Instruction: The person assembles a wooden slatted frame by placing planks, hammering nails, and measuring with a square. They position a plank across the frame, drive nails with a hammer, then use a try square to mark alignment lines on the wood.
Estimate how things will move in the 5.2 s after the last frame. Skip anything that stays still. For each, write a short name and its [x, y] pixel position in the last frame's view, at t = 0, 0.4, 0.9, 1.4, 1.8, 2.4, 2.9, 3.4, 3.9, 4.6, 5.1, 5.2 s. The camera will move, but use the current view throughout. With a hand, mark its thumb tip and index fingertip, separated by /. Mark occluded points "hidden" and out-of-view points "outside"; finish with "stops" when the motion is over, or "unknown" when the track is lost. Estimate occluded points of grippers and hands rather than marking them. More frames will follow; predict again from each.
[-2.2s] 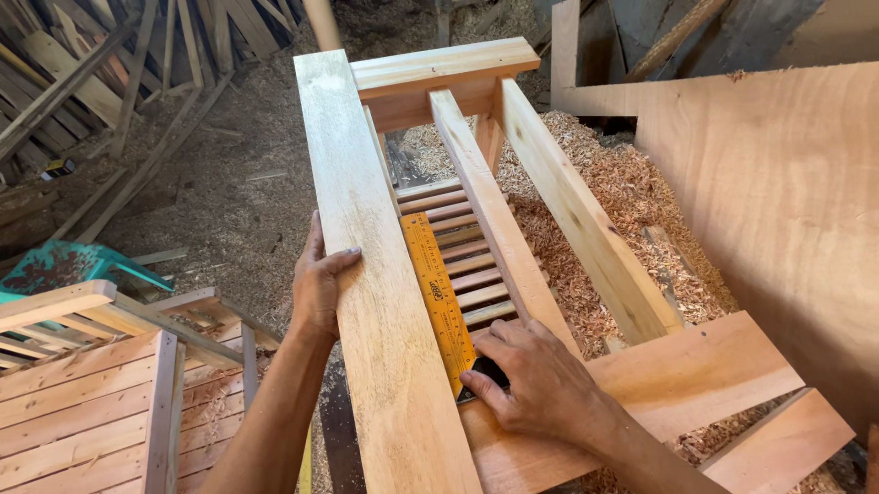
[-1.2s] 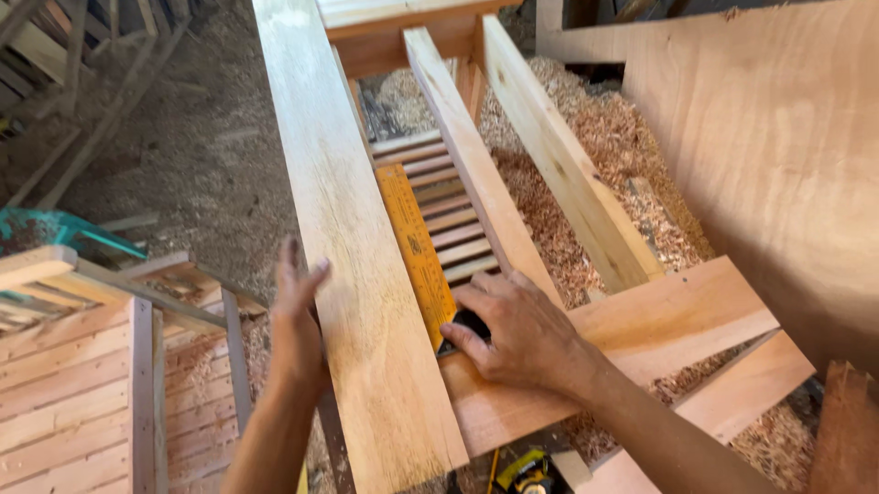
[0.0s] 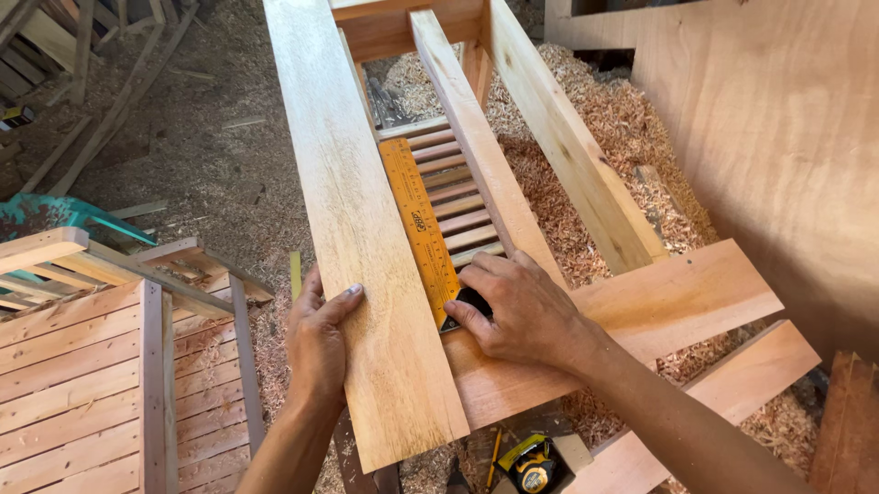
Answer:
long pale wooden plank: [353, 195] [354, 197] [359, 189] [330, 169] [89, 146] outside [50, 105] [58, 120] [260, 182] [437, 84] [415, 154] [385, 139]
orange try square with black handle: [422, 231] [496, 191] [546, 276] [491, 330] stops
left hand: [354, 298]/[336, 256] [355, 288]/[329, 250] [381, 278]/[371, 249] [378, 276]/[384, 244] outside/[176, 92] outside/[127, 23] outside [1, 62]/[178, 25] [219, 316]/[228, 230] [194, 235]/[23, 226] [317, 116]/[296, 115] [318, 94]/[279, 98]
right hand: [450, 311]/[464, 295] [489, 276]/[522, 266] [526, 341]/[570, 347] [447, 375]/[486, 321] [68, 389]/[138, 281] outside/[6, 35] [48, 276]/[126, 3] [5, 319]/[85, 57] [284, 177]/[294, 183] [593, 8]/outside [846, 256]/outside [692, 280]/[831, 245]

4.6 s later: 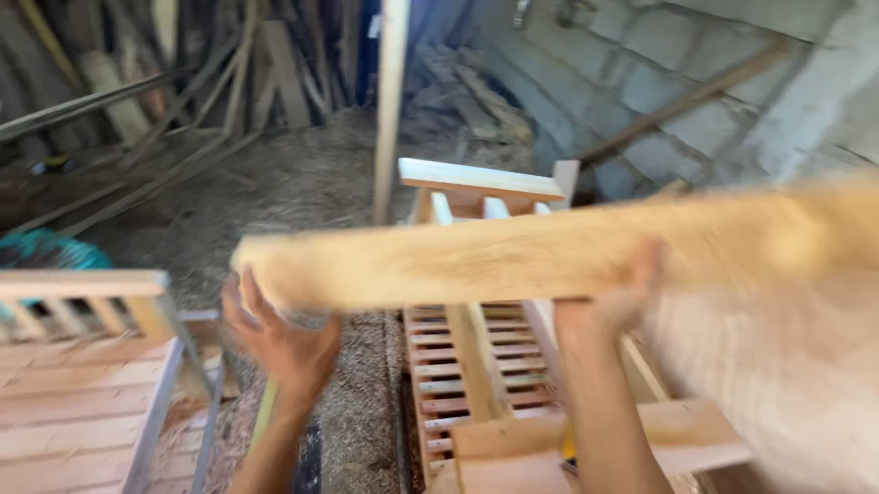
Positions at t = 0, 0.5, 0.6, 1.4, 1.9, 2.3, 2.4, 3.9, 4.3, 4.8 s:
long pale wooden plank: [549, 257] [504, 293] [483, 278] [431, 284] [435, 299] [443, 307] stops
orange try square with black handle: [569, 445] [569, 445] [569, 445] [569, 445] [569, 445] [583, 404] [587, 408] [499, 341] stops
left hand: [330, 310]/[238, 273] [427, 250]/[400, 244] [433, 237]/[392, 230] [431, 298]/[417, 274] [430, 338]/[415, 296] [438, 393]/[403, 344] [438, 398]/[404, 349] [439, 419]/[411, 353] [433, 394]/[406, 343] [393, 368]/[403, 342]
right hand: [657, 247]/[628, 217] [797, 410]/[855, 408] [704, 418]/[785, 409] outside/[501, 427] outside/[505, 437] [557, 468]/[591, 444] [553, 464]/[591, 449] [509, 407]/[515, 400] [502, 416]/[511, 398] [503, 415]/[511, 404]

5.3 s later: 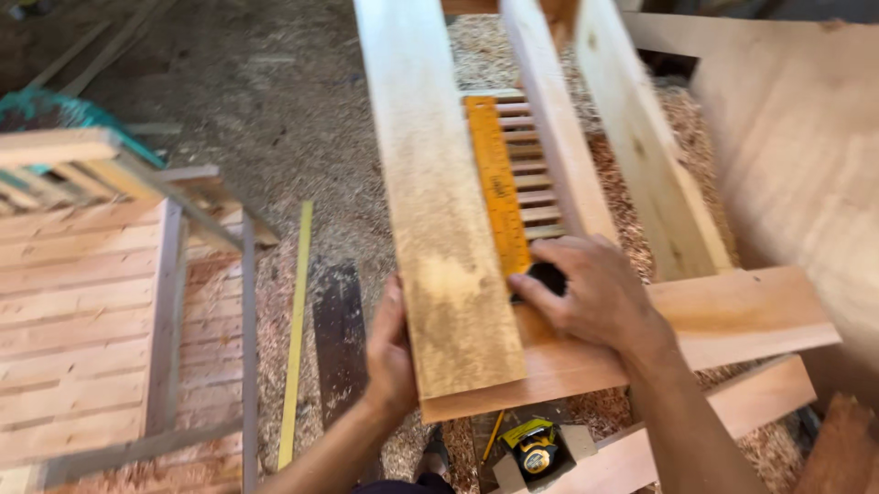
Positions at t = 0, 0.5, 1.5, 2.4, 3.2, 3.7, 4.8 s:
long pale wooden plank: [429, 158] [427, 161] [433, 159] [420, 127] [419, 127] [432, 153] [434, 124]
left hand: [391, 282]/[433, 276] [397, 332]/[444, 320] [414, 319]/[452, 312] [415, 159]/[365, 97] [404, 201]/[375, 150] [367, 248]/[392, 203] [425, 151]/[364, 111]
right hand: [512, 280]/[535, 269] [514, 282]/[533, 270] [521, 279]/[549, 277] [507, 277]/[519, 263] [500, 282]/[524, 284] [512, 277]/[526, 272] [518, 272]/[541, 266]

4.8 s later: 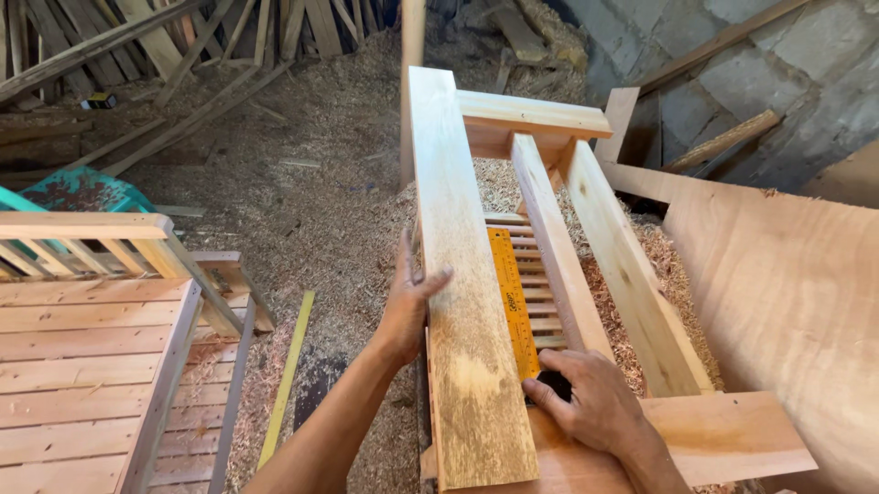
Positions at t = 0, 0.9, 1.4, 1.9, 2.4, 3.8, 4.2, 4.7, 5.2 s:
long pale wooden plank: [457, 247] [461, 245] [463, 243] [464, 242] [462, 254] [450, 265] stops
left hand: [450, 269]/[400, 230] [453, 281]/[421, 226] [458, 284]/[425, 228] [457, 283]/[427, 230] [454, 316]/[423, 269] [414, 369]/[401, 309] stops
right hand: [524, 383]/[544, 379] [533, 380]/[551, 373] [534, 378]/[553, 375] [537, 378]/[549, 368] [531, 383]/[543, 375] [510, 400]/[531, 390] stops

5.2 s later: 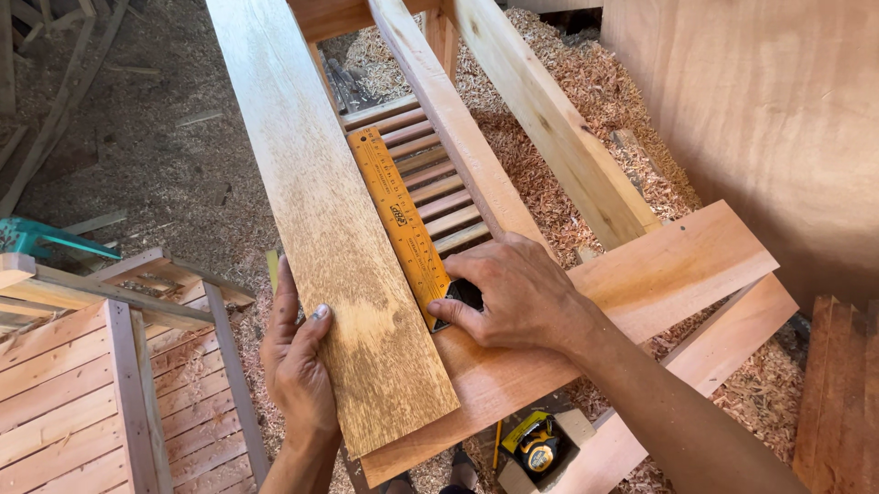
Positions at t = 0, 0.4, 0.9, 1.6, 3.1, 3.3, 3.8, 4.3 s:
left hand: [319, 318]/[283, 259] [320, 315]/[284, 259] [316, 316]/[281, 259] [317, 318]/[282, 262] [319, 318]/[284, 262] [320, 292]/[267, 235] [324, 246]/[257, 185] [321, 250]/[261, 192]

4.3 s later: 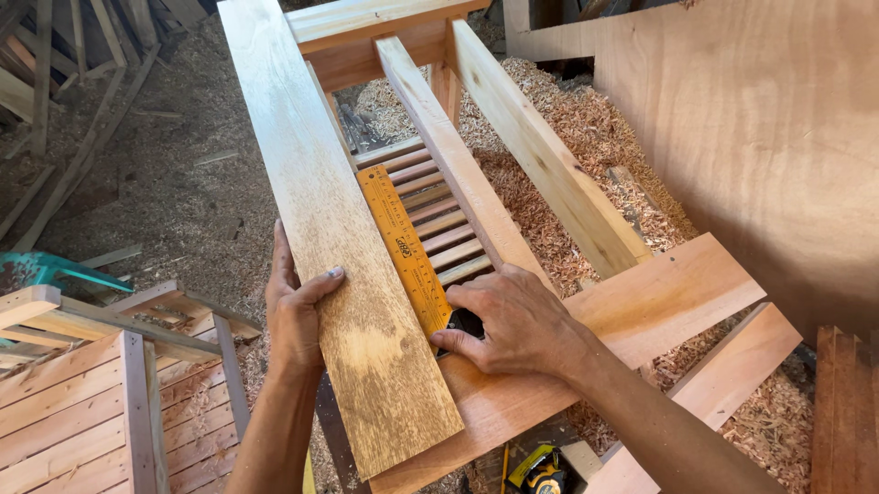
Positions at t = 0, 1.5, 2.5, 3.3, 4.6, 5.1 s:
long pale wooden plank: [324, 220] [328, 221] [331, 229] [330, 231] [333, 225] [341, 228]
left hand: [333, 283]/[278, 229] [335, 328]/[296, 276] [338, 339]/[300, 284] [340, 358]/[306, 308] [302, 335]/[309, 291] [340, 341]/[309, 291]

